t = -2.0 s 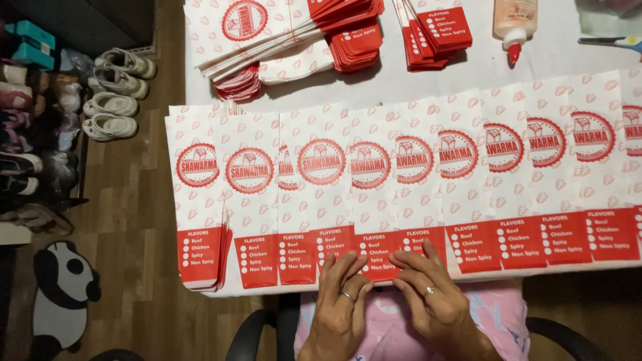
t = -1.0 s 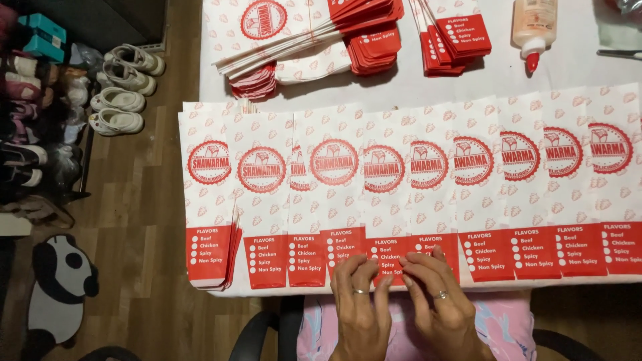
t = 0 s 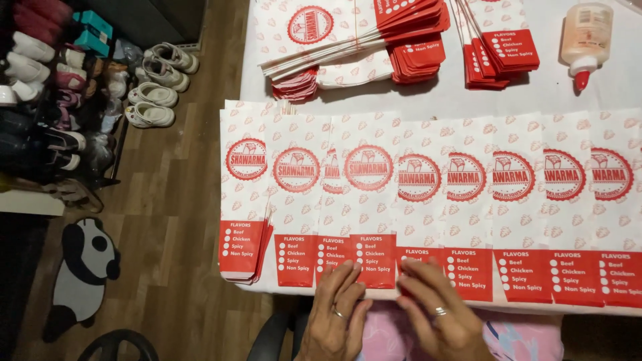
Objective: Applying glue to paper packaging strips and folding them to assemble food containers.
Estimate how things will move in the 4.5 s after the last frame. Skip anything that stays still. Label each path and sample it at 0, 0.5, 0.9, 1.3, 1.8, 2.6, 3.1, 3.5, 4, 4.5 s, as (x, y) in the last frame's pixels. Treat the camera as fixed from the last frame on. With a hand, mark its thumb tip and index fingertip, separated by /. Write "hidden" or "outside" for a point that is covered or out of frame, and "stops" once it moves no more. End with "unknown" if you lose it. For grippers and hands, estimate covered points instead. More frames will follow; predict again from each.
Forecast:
left hand: (366, 300)/(363, 286) (357, 303)/(361, 292) (358, 295)/(360, 290) (360, 285)/(355, 286) (374, 284)/(359, 275) (371, 281)/(360, 273) (329, 304)/(326, 291) (316, 295)/(312, 280) (316, 297)/(313, 289) (318, 292)/(318, 289)
right hand: (404, 301)/(402, 278) (393, 310)/(388, 289) (392, 298)/(390, 289) (379, 287)/(387, 276) (390, 286)/(388, 279) (393, 284)/(388, 276) (390, 288)/(381, 280) (344, 303)/(341, 284) (351, 307)/(348, 289) (351, 299)/(350, 289)

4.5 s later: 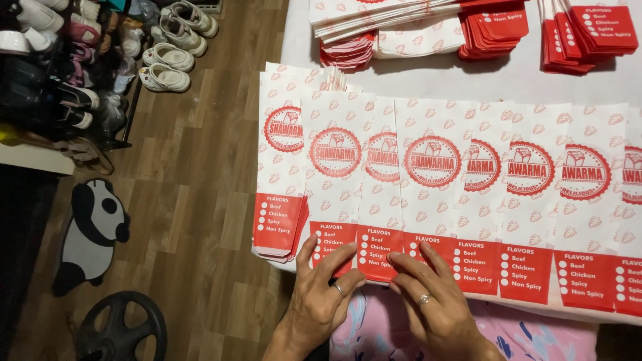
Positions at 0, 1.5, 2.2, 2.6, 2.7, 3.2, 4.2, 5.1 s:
left hand: (361, 276)/(361, 274) (363, 265)/(355, 257) (360, 264)/(353, 254) (357, 264)/(356, 255) (359, 262)/(360, 252) (365, 267)/(369, 259) (314, 277)/(315, 266) (304, 259)/(313, 244)
right hand: (396, 287)/(395, 277) (381, 269)/(388, 260) (392, 273)/(388, 259) (394, 272)/(388, 259) (393, 269)/(390, 257) (404, 270)/(402, 255) (342, 281)/(343, 270) (346, 264)/(344, 255)

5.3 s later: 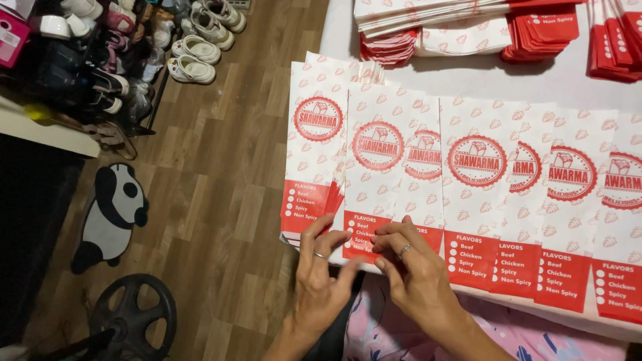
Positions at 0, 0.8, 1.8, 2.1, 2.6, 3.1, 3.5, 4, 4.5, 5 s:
red and white shawarma paper sleeve: (521, 199) (521, 199) (521, 199) (521, 199) (523, 167) (518, 164) stops
red and white shawarma paper sleeve: (475, 194) (475, 194) (475, 194) (475, 194) (477, 174) (473, 170) stops
left hand: (358, 252)/(346, 234) (364, 257)/(349, 236) (335, 251)/(330, 243) (415, 308)/(412, 299) (503, 311)/(509, 293) (522, 301)/(533, 285) (499, 300)/(511, 281) (513, 291)/(503, 290) (494, 294)/(495, 285) (431, 218)/(424, 223)
right hand: (380, 255)/(375, 247) (376, 257)/(375, 245) (398, 264)/(406, 245) (520, 319)/(544, 301) (539, 309)/(574, 276) (537, 299)/(543, 289) (596, 313)/(587, 301) (604, 320)/(604, 307) (622, 321)/(593, 309) outside

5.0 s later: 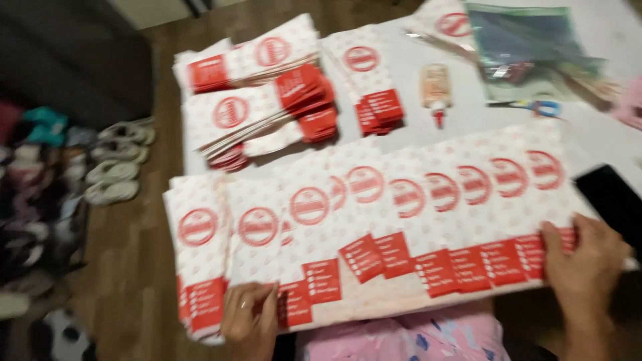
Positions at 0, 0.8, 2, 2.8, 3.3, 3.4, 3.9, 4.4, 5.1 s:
red and white shawarma paper sleeve: (259, 251) (275, 243) hidden hidden hidden hidden hidden hidden hidden
bunch of red and white shawarma paper sleeves: (416, 223) (396, 221) (371, 223) (333, 231) (344, 214) (342, 217) (371, 222) (388, 252) (400, 224)
left hand: (274, 284)/(269, 290) (297, 253)/(269, 228) (354, 231)/(335, 213) (348, 240)/(331, 214) (336, 241)/(324, 225) (334, 242)/(321, 227) (344, 246)/(330, 223) (321, 260)/(311, 221) (277, 244)/(314, 211)
right hand: (547, 227)/(574, 220) (490, 223)/(541, 203) (382, 234)/(410, 190) (404, 237)/(389, 232) (421, 246)/(417, 220) (423, 273)/(452, 198) (418, 254)/(423, 241) (461, 246)/(469, 235) (493, 227)/(483, 187)

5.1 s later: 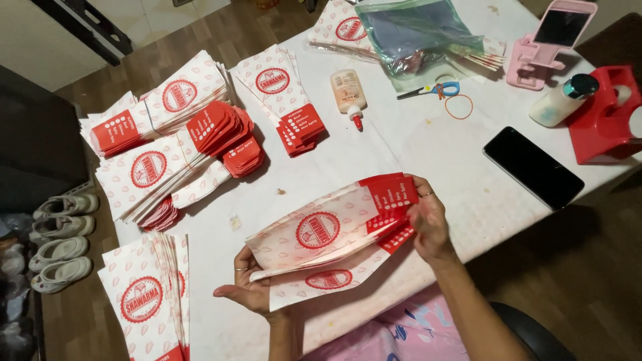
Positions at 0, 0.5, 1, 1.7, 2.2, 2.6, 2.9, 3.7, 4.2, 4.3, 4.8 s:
bunch of red and white shawarma paper sleeves: (334, 236) (334, 227) (339, 238) (343, 241) (341, 251) (343, 253) stops
left hand: (217, 294)/(253, 244) (228, 279)/(259, 247) (305, 276)/(260, 257) (312, 280)/(275, 263) (317, 284)/(273, 261) (316, 286)/(273, 265) (317, 286)/(271, 265) (317, 286)/(276, 266) (318, 286)/(277, 267) (318, 285)/(278, 269) (310, 288)/(275, 271)
right hand: (413, 217)/(403, 177) (393, 223)/(408, 181) (424, 215)/(428, 199) (425, 209)/(423, 201) (427, 219)/(424, 213) (427, 211)/(425, 201) (405, 225)/(404, 198) (430, 220)/(425, 208) (432, 214)/(428, 204) (429, 217)/(424, 206) (427, 226)/(417, 221)

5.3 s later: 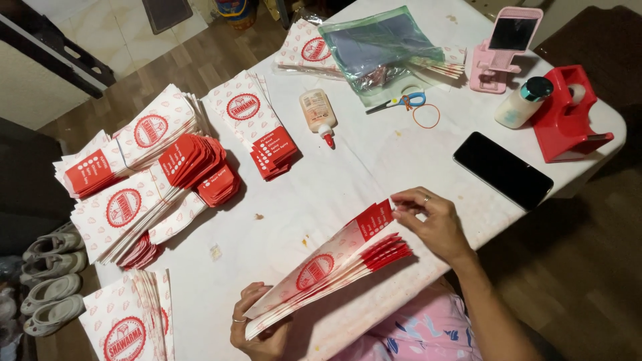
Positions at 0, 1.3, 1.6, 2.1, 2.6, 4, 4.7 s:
bunch of red and white shawarma paper sleeves: (326, 271) (322, 307) (322, 309) (325, 308) (324, 308) (325, 298) outside
left hand: (291, 304)/(264, 291) (256, 353)/(248, 312) (274, 344)/(256, 307) (275, 350)/(256, 308) (273, 347)/(257, 306) (275, 331)/(208, 307) outside
right hand: (394, 214)/(393, 200) (381, 294)/(372, 243) (404, 285)/(394, 235) (409, 271)/(404, 271) (403, 268)/(401, 265) (397, 284)/(406, 254) outside

